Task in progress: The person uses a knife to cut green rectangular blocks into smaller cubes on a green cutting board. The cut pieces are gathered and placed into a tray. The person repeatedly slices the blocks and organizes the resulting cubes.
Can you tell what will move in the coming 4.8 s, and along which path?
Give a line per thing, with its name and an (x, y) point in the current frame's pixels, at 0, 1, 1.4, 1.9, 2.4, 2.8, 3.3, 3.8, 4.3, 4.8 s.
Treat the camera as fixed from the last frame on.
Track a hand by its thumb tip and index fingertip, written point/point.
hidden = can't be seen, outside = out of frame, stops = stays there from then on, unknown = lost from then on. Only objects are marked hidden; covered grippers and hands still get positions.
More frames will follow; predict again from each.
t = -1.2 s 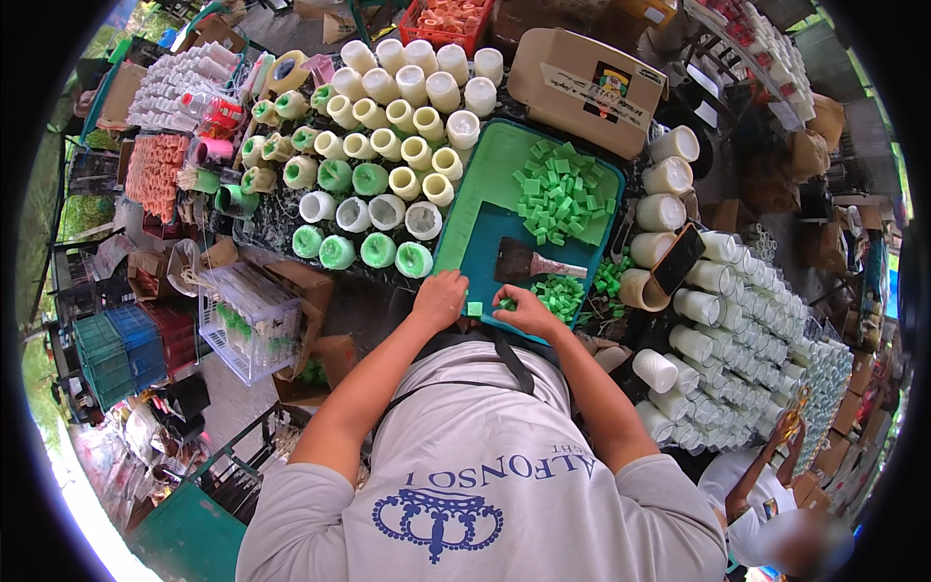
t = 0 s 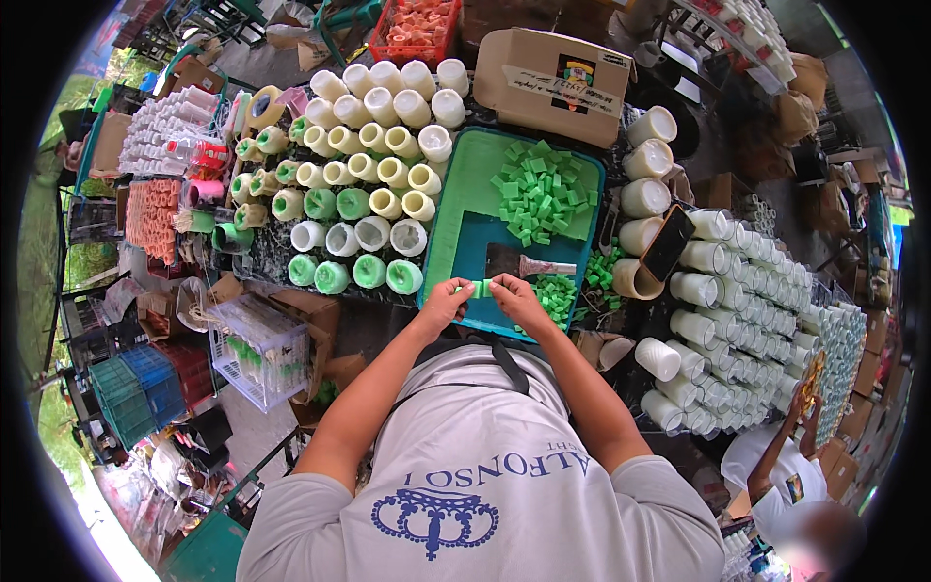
metal scraper with wrapped handle: (519, 263) (519, 263) (518, 267) (507, 265) (475, 300) (476, 297) (475, 296) (486, 259) (488, 259) (490, 234)
strip of cut green wax pieces: hidden hidden hidden hidden (444, 290) (444, 290) (443, 287) (459, 249) (466, 253) (467, 231)
left hand: (470, 284)/(471, 293) (506, 189)/(509, 184) (433, 314)/(435, 310) (419, 318)/(412, 306) (414, 311)/(416, 292) (414, 310)/(417, 292) (419, 312)/(414, 290) (423, 317)/(419, 291) stops
right hand: (492, 282)/(487, 291) (555, 205)/(559, 191) (550, 270)/(552, 255) (534, 280)/(540, 266) (492, 309)/(501, 309) (487, 302)/(498, 302) (486, 299)/(495, 297) (499, 261)/(509, 260) (501, 260)/(509, 258) (504, 236)/(510, 235)

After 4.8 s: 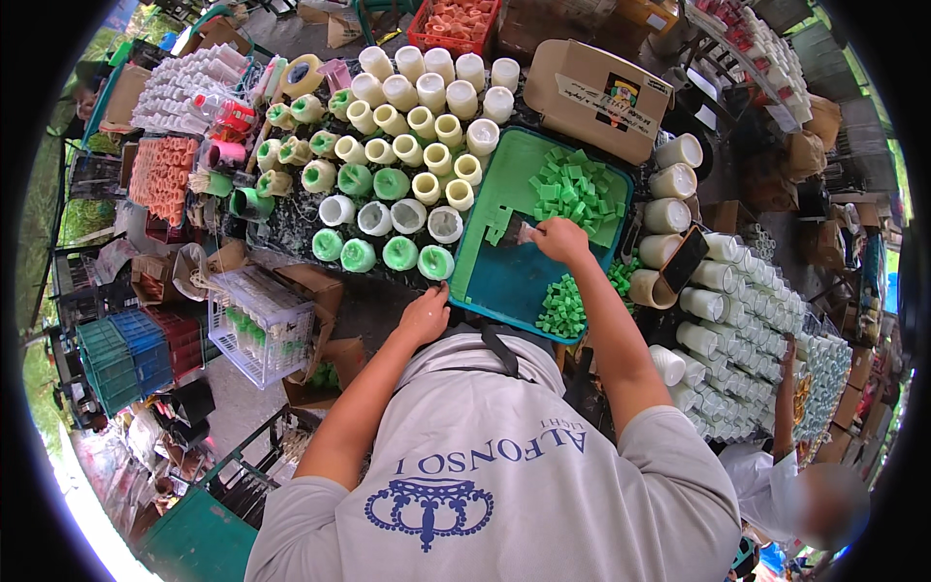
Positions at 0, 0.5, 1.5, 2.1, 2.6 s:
metal scraper with wrapped handle: (522, 231) (525, 251) (562, 319) (567, 311) (570, 319)
strip of cut green wax pieces: (498, 226) (502, 242) (551, 295) stops
left hand: (447, 310)/(444, 283) (461, 305)/(460, 295) (471, 300)/(473, 295) (549, 259)/(562, 274) (563, 272)/(581, 291)
right hand: (533, 235)/(538, 235) (537, 255)/(541, 254) (566, 331)/(566, 331) (549, 349)/(567, 330) (555, 366)/(573, 343)

